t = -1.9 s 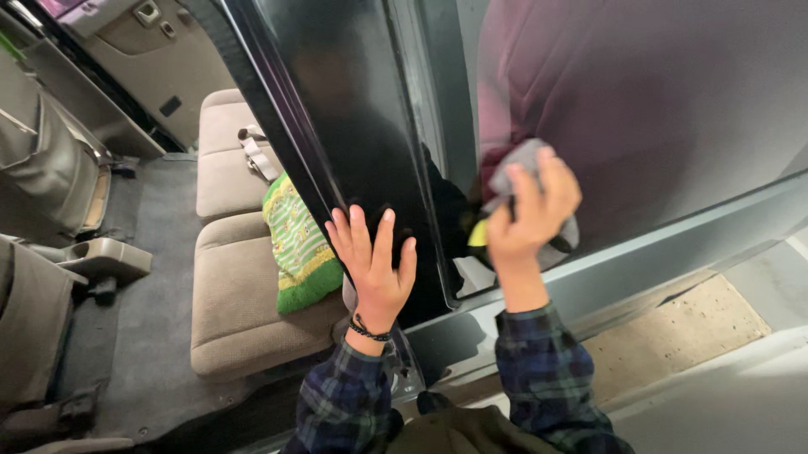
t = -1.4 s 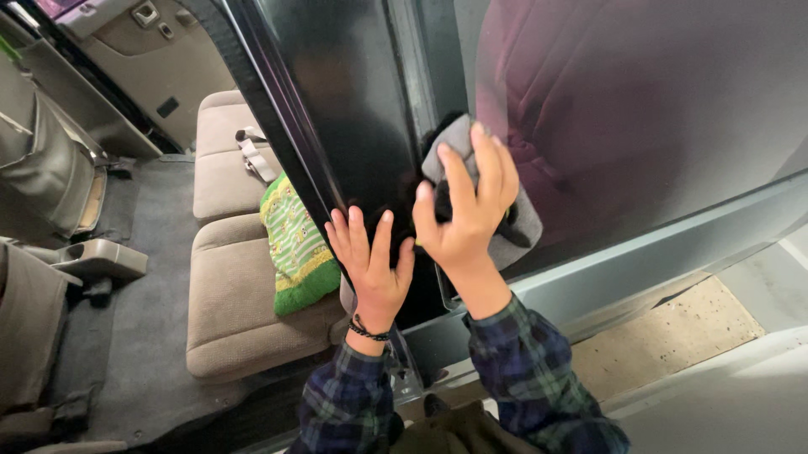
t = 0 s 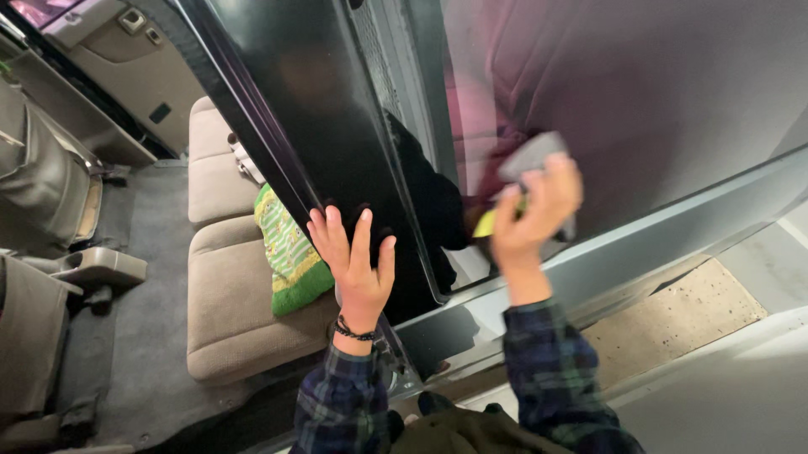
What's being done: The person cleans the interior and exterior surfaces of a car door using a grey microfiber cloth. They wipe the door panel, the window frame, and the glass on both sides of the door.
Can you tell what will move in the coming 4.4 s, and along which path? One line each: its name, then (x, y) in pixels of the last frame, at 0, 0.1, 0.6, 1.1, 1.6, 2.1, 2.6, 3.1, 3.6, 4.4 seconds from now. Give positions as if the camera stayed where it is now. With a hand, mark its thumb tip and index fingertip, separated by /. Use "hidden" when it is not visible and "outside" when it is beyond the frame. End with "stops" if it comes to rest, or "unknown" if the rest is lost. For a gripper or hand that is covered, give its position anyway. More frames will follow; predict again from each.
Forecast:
grey microfiber cloth with yellow backing: (530, 192) (575, 193) (501, 220) (525, 218) (555, 221) (469, 226) (586, 158) (499, 201) (445, 265) (441, 244)
left hand: (391, 237)/(368, 213) (394, 237)/(370, 213) (394, 234)/(370, 212) (388, 233)/(371, 213) (386, 232)/(380, 213) (387, 233)/(377, 214) (382, 234)/(374, 215) (381, 239)/(374, 215) (388, 269)/(351, 219) (388, 281)/(355, 235)
right hand: (516, 188)/(532, 173) (578, 177)/(599, 163) (480, 212)/(498, 190) (499, 216)/(517, 200) (552, 205)/(595, 192) (425, 226)/(437, 204) (581, 141)/(608, 115) (471, 192)/(491, 167) (410, 267)/(416, 247) (408, 240)/(409, 221)

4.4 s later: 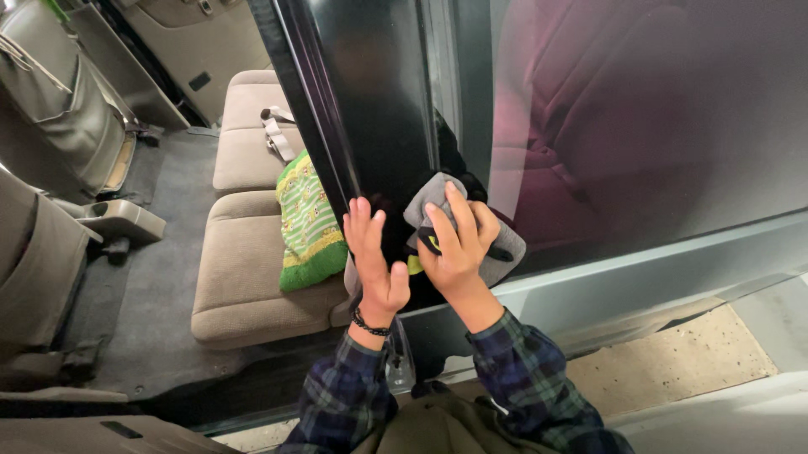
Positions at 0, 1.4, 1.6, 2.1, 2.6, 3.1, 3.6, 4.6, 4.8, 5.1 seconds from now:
grey microfiber cloth with yellow backing: (460, 231) (464, 139) (460, 144) (459, 178) (484, 110) (475, 97) (529, 61) (470, 82) (518, 54) (476, 70)
left hand: (402, 260)/(376, 211) (395, 191)/(375, 144) (394, 192)/(376, 145) (396, 193)/(376, 147) (378, 117)/(361, 66) (391, 138)/(372, 93) (383, 144)/(365, 105) (370, 153)/(378, 124) (377, 153)/(386, 128) (389, 149)/(383, 119)
right hand: (427, 223)/(431, 204) (412, 124)/(413, 89) (411, 130)/(414, 94) (394, 167)/(420, 136) (421, 83)/(436, 51) (409, 72)/(420, 39) (494, 9)/outside (410, 54)/(430, 20) (479, 5)/outside (405, 41)/(429, 3)

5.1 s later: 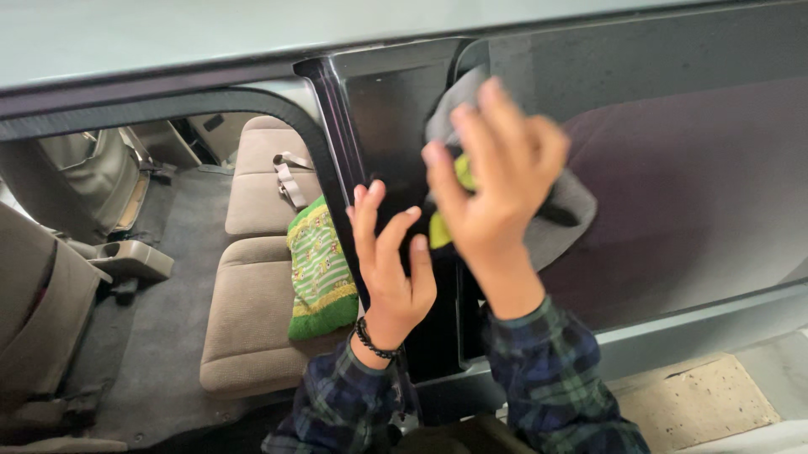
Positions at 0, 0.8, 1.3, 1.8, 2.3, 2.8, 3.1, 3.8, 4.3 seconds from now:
grey microfiber cloth with yellow backing: (505, 174) (527, 156) (499, 160) (585, 141) (589, 161) (590, 199) (532, 249) (539, 258) (606, 258)
left hand: (417, 234)/(413, 208) (388, 216)/(391, 190) (389, 216)/(384, 185) (386, 220)/(393, 192) (432, 234)/(421, 205) (456, 230)/(466, 209) (454, 241)/(468, 225) (454, 251)/(469, 241) (433, 297)/(434, 284)
right hand: (437, 145)/(463, 118) (469, 114)/(494, 88) (433, 119)/(457, 91) (558, 85)/(583, 66) (560, 112)/(591, 91) (566, 156)/(596, 141) (490, 223)/(510, 211) (504, 239)/(522, 229) (607, 239)/(636, 230)

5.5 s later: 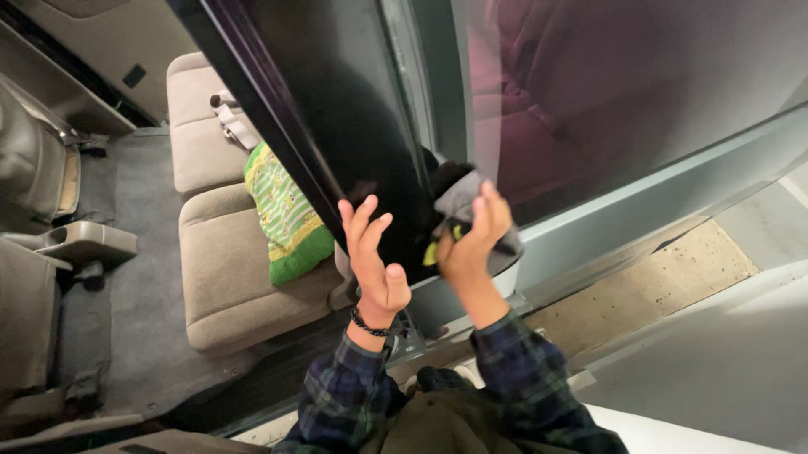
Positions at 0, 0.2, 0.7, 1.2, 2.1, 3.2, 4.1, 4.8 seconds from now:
grey microfiber cloth with yellow backing: (475, 227) (517, 194) (492, 225) (557, 195) (557, 178) (655, 135) (654, 140) (736, 116)
left hand: (395, 261)/(385, 216) (409, 257)/(398, 215) (410, 260)/(395, 217) (393, 254)/(379, 228) (493, 218)/(493, 198) (485, 184)/(482, 171) (523, 169)/(520, 154) (526, 158)/(523, 150)
right hand: (457, 216)/(481, 196) (513, 181)/(549, 169) (452, 230)/(492, 218) (541, 195)/(581, 184) (541, 176)/(577, 165) (650, 127)/(694, 110) (649, 132)/(694, 116) (737, 105)/(784, 87)

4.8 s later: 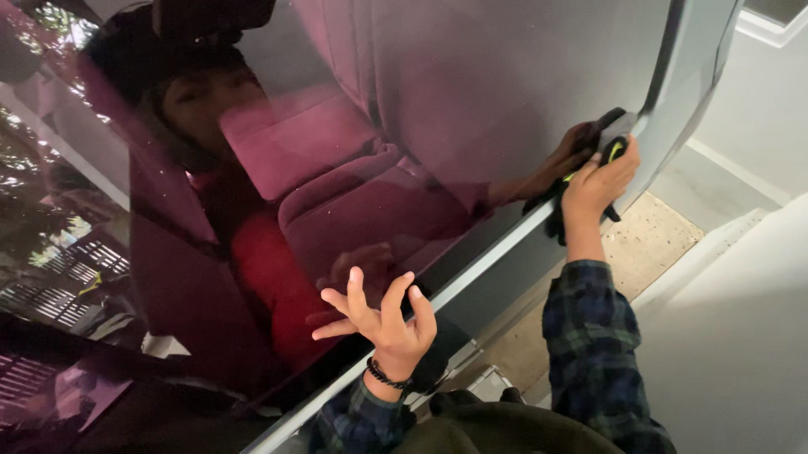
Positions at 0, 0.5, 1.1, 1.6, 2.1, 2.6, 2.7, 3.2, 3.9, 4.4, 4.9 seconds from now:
grey microfiber cloth with yellow backing: (600, 166) (572, 191) (598, 163) (621, 145) (557, 152) (630, 122) (616, 142) (616, 74) (628, 150) (584, 73) (630, 45)
left hand: (411, 285)/(405, 275) (418, 298)/(415, 285) (480, 249)/(480, 239) (479, 247)/(476, 237) (473, 280)/(466, 266) (471, 279)/(467, 275) (470, 280)/(467, 275) (489, 280)/(474, 257) (487, 267)/(470, 247) (494, 279)/(466, 243) (470, 258)/(451, 228)
right hand: (597, 156)/(631, 136) (569, 181)/(601, 165) (592, 162)/(616, 141) (622, 135)/(650, 117) (536, 158)/(565, 122) (627, 116)/(663, 91) (617, 131)/(653, 108) (599, 68)/(637, 17) (629, 134)/(662, 112) (558, 76)/(609, 23) (616, 39)/outside

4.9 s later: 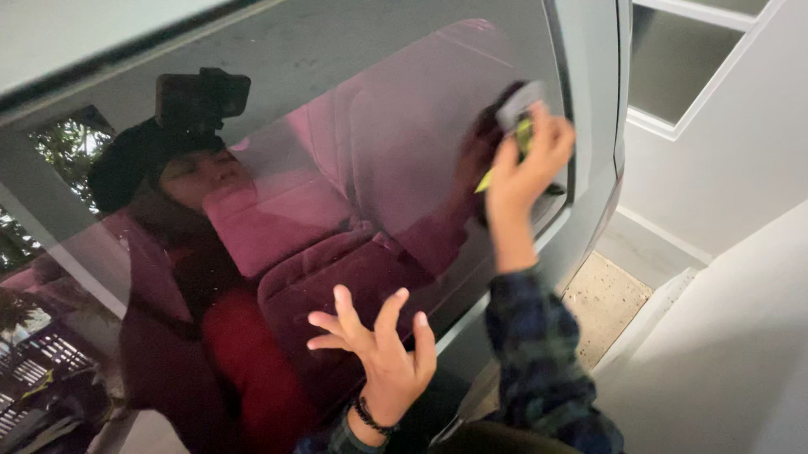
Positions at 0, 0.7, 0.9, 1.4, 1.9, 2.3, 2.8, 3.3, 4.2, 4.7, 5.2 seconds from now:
grey microfiber cloth with yellow backing: (523, 145) (527, 138) (486, 184) (465, 160) (518, 130) (467, 140) (542, 118) (444, 126) (446, 128) (488, 13) (310, 163)
left hand: (419, 317)/(399, 292) (395, 304)/(375, 280) (393, 303)/(373, 280) (421, 295)/(391, 244) (417, 272)/(387, 227) (423, 266)/(393, 223) (426, 265)/(393, 223) (424, 270)/(390, 226) (404, 271)/(363, 229) (395, 297)/(333, 251) (321, 299)/(262, 271)
right hand: (513, 141)/(538, 104) (520, 122)/(544, 92) (476, 183)/(500, 153) (446, 160)/(462, 121) (506, 112)/(533, 79) (440, 140)/(454, 99) (538, 101)/(562, 75) (413, 126)/(421, 82) (414, 131)/(429, 85) outside (274, 172)/(245, 112)

